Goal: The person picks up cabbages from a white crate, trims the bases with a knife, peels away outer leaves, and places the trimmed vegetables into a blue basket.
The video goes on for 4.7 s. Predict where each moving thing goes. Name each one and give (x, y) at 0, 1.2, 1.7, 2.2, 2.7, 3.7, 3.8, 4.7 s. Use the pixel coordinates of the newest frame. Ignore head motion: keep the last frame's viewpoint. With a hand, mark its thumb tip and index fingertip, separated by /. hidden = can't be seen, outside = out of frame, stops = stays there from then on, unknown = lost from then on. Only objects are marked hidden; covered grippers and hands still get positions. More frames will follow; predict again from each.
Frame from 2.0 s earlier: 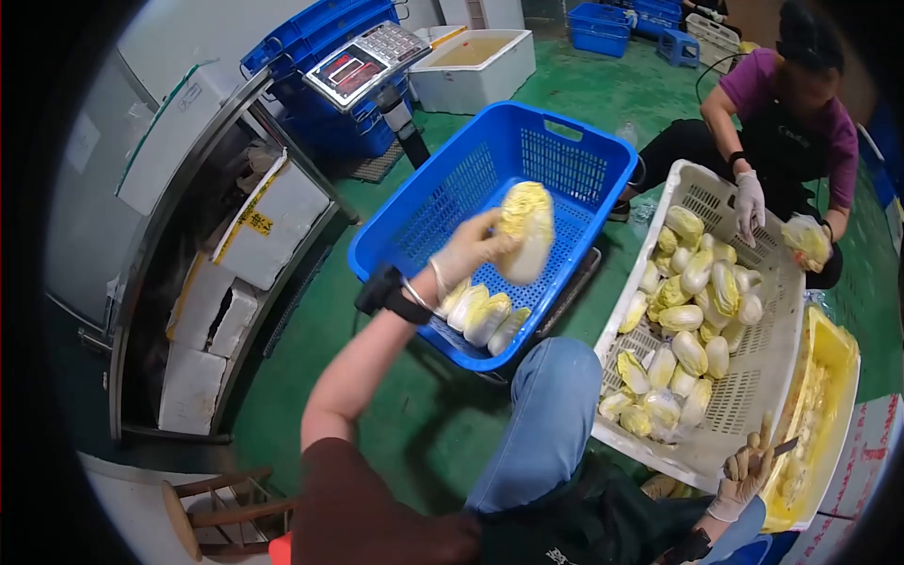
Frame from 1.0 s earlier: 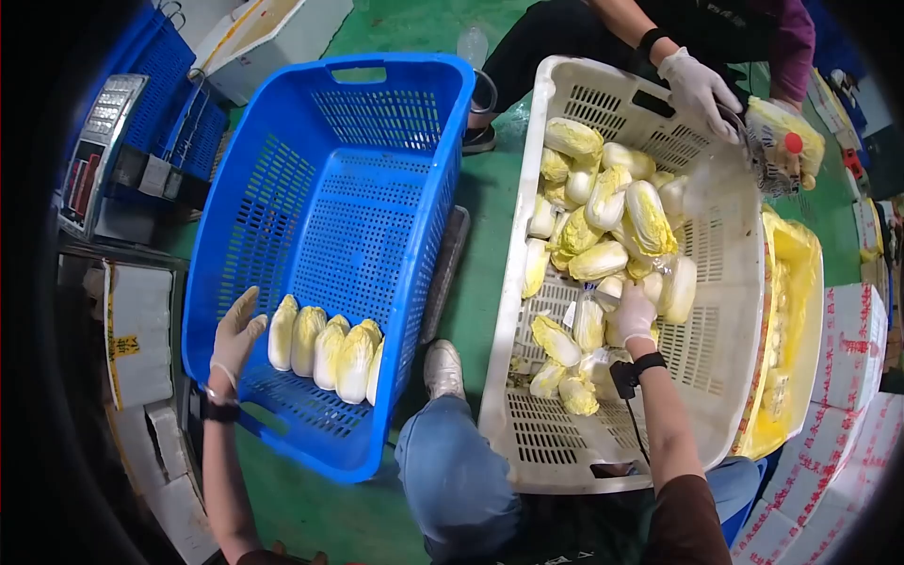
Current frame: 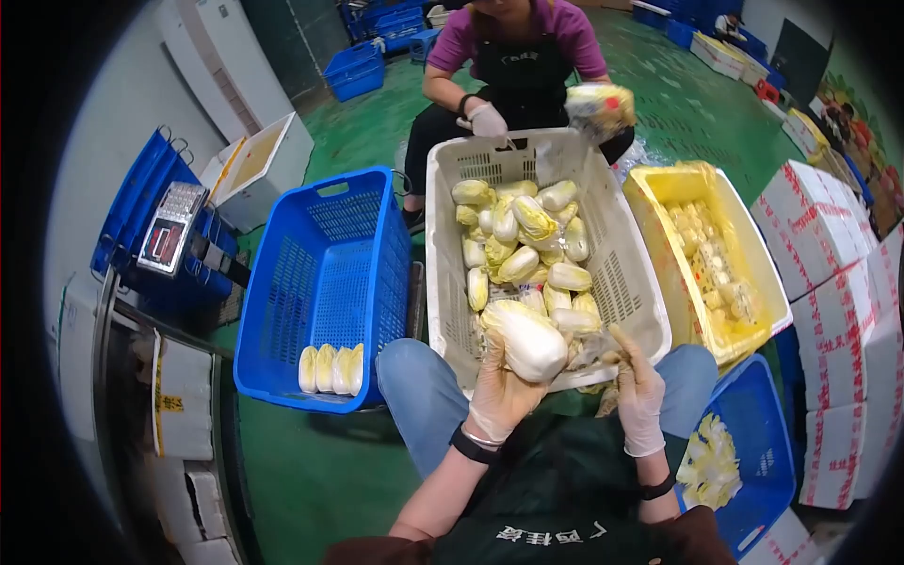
small knife: (599, 362) (552, 385) (578, 340) (622, 334) (620, 335) (618, 337) (631, 319) hidden
baby cabbage: (525, 340) (541, 366) (548, 369) (546, 375) (507, 353) (544, 355) (491, 347) (296, 373)
outer cabbage leaf: hidden hidden hidden (576, 354) (824, 398) hidden hidden hidden
left hand: (494, 334)/(530, 315) (507, 347)/(538, 347) (558, 392)/(546, 354) (537, 381)/(534, 354) (476, 353)/(512, 326) (519, 376)/(541, 351) (443, 376)/(476, 343) (292, 378)/(284, 377)
right hand: (622, 365)/(621, 338) (563, 383)/(584, 341) (571, 360)/(572, 326) (582, 357)/(587, 344) (805, 392)/(810, 373) (589, 343)/(576, 342) (600, 324)/(585, 322) (527, 286)/(522, 291)

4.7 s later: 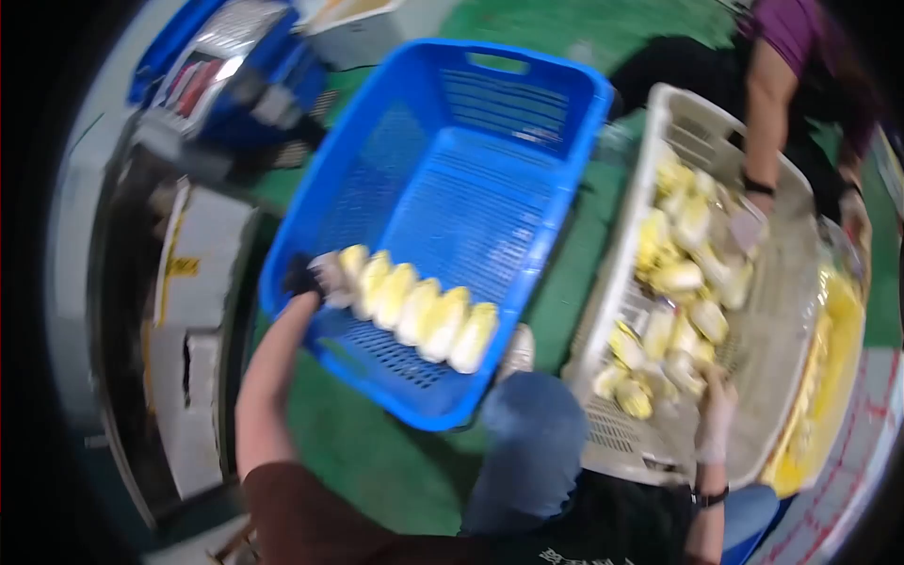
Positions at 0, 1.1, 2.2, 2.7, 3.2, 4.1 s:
small knife: hidden hidden (760, 526) (756, 535) (752, 542) (710, 532)
baby cabbage: hidden (634, 336) (711, 503) (710, 514) (682, 481) (694, 484)
left hand: (342, 280)/(332, 276) (355, 280)/(349, 259) (700, 543)/(715, 489) (692, 550)/(709, 490) (692, 511)/(699, 469) (681, 499)/(710, 471)
right hand: (711, 369)/(701, 368) (628, 311)/(640, 295) (734, 542)/(755, 495) (733, 538)/(740, 520) (738, 523)/(756, 513) (714, 540)/(741, 510)

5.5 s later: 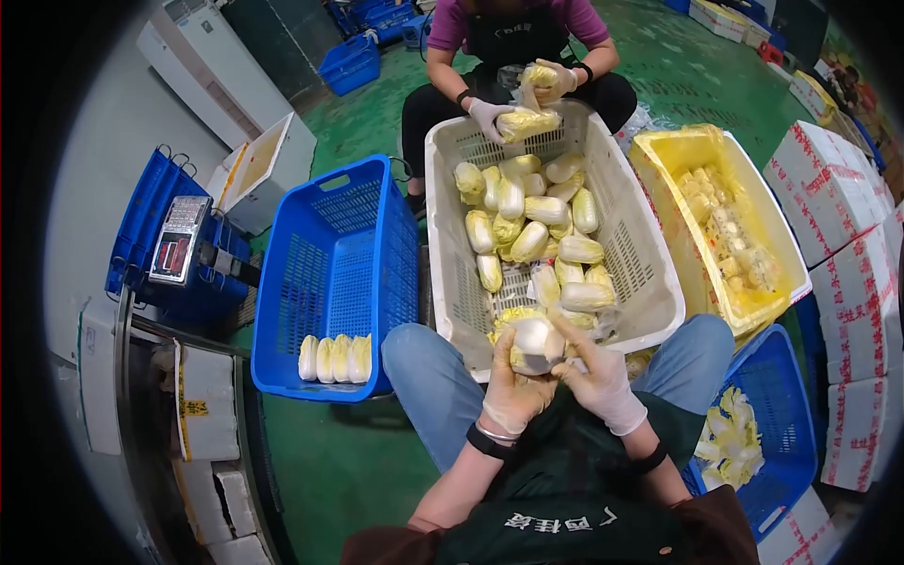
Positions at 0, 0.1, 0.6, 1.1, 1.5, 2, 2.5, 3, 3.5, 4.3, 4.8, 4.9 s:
small knife: (542, 363) hidden hidden hidden hidden hidden (538, 224) (565, 248) (616, 299) (600, 334) (590, 354) (595, 357)
baby cabbage: (528, 342) (528, 349) (520, 351) (294, 298) (380, 299) (396, 312) (384, 308) (384, 308) hidden hidden hidden hidden
baby cabbage: hidden hidden hidden hidden hidden (516, 233) (515, 244) (506, 285) (548, 332) (538, 304) (555, 322) (558, 325)
left hand: (508, 331)/(535, 323) (505, 336)/(530, 327) (489, 342)/(523, 332) (308, 296)/(310, 286) (391, 305)/(387, 299) (401, 321)/(384, 302) (367, 255)/(354, 243) (494, 312)/(501, 275) (536, 357)/(545, 316) (532, 338)/(535, 304) (536, 339)/(552, 318) (536, 338)/(556, 318)
right hand: (565, 359)/(574, 309) (597, 337)/(609, 295) (607, 330)/(613, 302) (611, 296)/(607, 287) (551, 278)/(553, 268) (525, 249)/(510, 233) (517, 241)/(525, 233) (519, 257)/(525, 253) (576, 308)/(579, 299) (570, 355)/(603, 302) (567, 351)/(599, 338) (575, 353)/(599, 344)

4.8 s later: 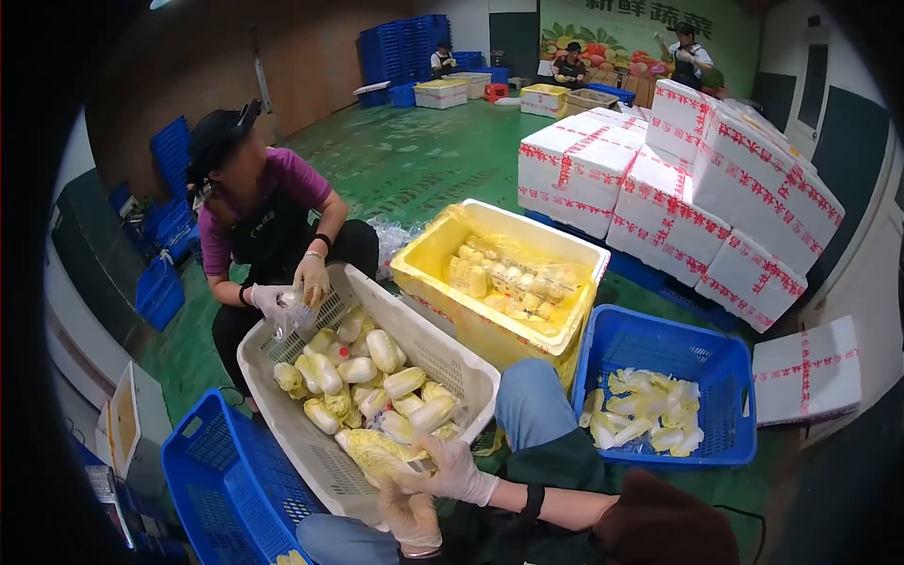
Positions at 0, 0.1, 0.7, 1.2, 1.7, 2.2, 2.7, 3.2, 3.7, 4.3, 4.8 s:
small knife: (420, 463) (427, 462) (420, 438) (414, 417) (407, 420) (402, 427) (414, 434) (417, 438) (428, 448) (549, 364) (461, 435)
baby cabbage: (381, 458) (386, 458) (374, 454) (397, 468) (409, 479) (411, 477) (417, 477) (416, 477) (417, 480) (373, 467) (362, 466)
long outer cabbage leaf: hidden hidden hidden hidden hidden hidden hidden hidden (429, 473) (475, 392) hidden
left hand: (380, 477)/(384, 455) (379, 476)/(387, 454) (347, 479)/(369, 444) (407, 489)/(387, 453) (417, 501)/(412, 464) (421, 503)/(415, 466) (425, 505)/(420, 472) (424, 505)/(416, 470) (410, 500)/(414, 469) (352, 481)/(370, 455) (341, 478)/(357, 451)
right hand: (401, 472)/(418, 448) (408, 469)/(423, 452) (612, 332)/(574, 308) (391, 441)/(391, 433) (407, 448)/(400, 444) (409, 463)/(412, 452) (424, 462)/(428, 452) (426, 461)/(426, 442) (428, 461)/(439, 447) (526, 359)/(516, 358) (548, 364)/(541, 342)

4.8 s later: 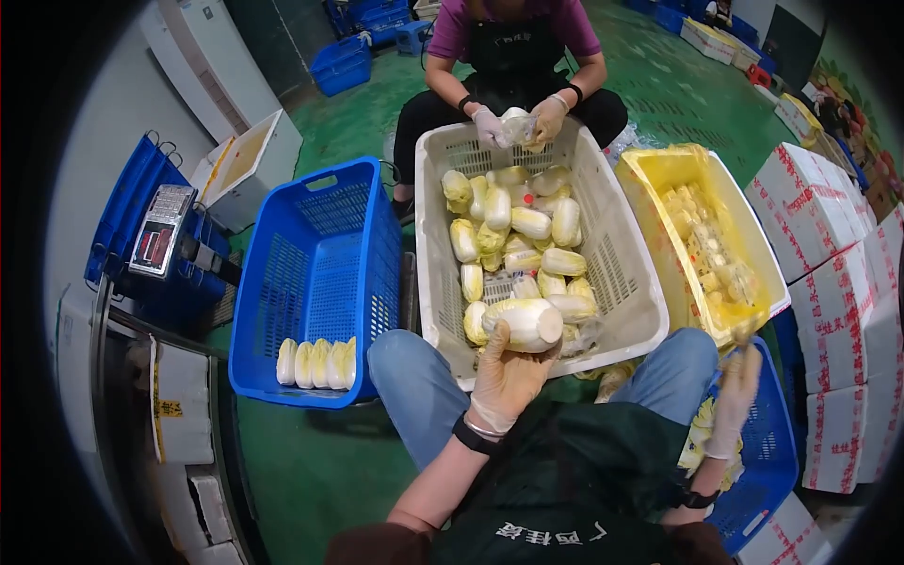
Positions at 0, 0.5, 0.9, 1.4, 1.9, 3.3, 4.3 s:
small knife: (656, 367) (529, 363) (544, 363) (540, 369) (585, 338) hidden hidden
baby cabbage: (523, 325) (512, 346) (519, 350) (510, 355) (502, 361) (357, 323) (348, 320)
large baby cabbage: hidden hidden hidden hidden (481, 320) (490, 319) (486, 258)
left hand: (498, 324)/(524, 305) (489, 349)/(517, 328) (507, 359)/(522, 334) (501, 366)/(510, 335) (481, 370)/(502, 338) (361, 327)/(355, 314) (457, 292)/(476, 273)
right hand: (733, 358)/(742, 334) (536, 371)/(551, 320) (564, 360)/(577, 319) (559, 373)/(577, 316) (585, 353)/(590, 318) (475, 301)/(489, 299) (505, 291)/(525, 250)

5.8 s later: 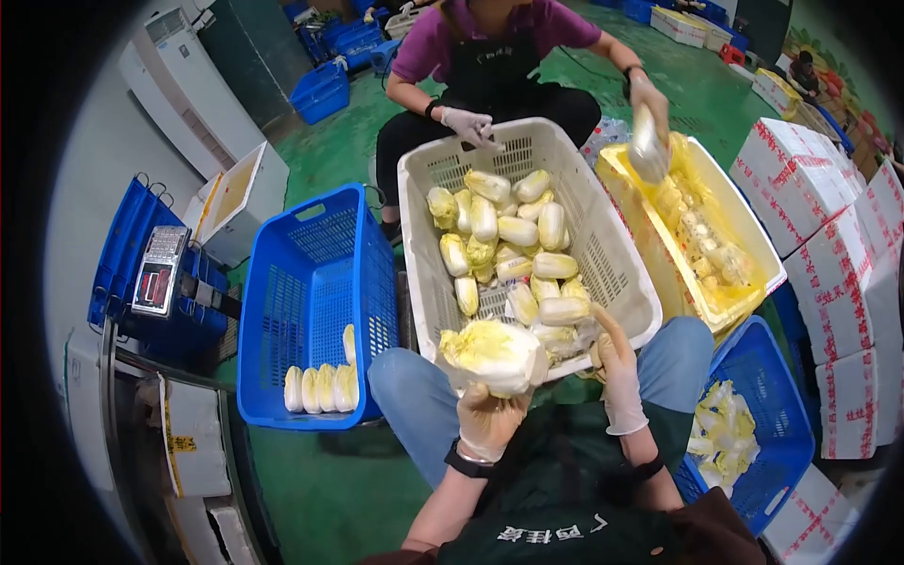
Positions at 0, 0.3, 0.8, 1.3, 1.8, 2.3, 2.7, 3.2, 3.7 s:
small knife: (593, 374) (533, 368) (557, 377) (632, 356) (603, 347) (604, 353) (617, 333) (626, 337) (631, 338)
large baby cabbage: (493, 355) (497, 352) (508, 350) (523, 348) (537, 340) (537, 361) (562, 362) (551, 373) (559, 369)
left hand: (479, 385)/(495, 341) (481, 378)/(508, 341) (489, 374)/(517, 342) (487, 358)/(514, 333) (496, 368)/(513, 340) (531, 381)/(530, 344) (509, 378)/(528, 355) (530, 394)/(539, 359) (512, 370)/(536, 355)
right hand: (597, 336)/(595, 311) (556, 370)/(563, 322) (550, 388)/(568, 325) (599, 349)/(589, 338) (566, 358)/(565, 337) (570, 361)/(575, 338) (585, 353)/(572, 327) (582, 347)/(579, 339) (601, 350)/(599, 350)

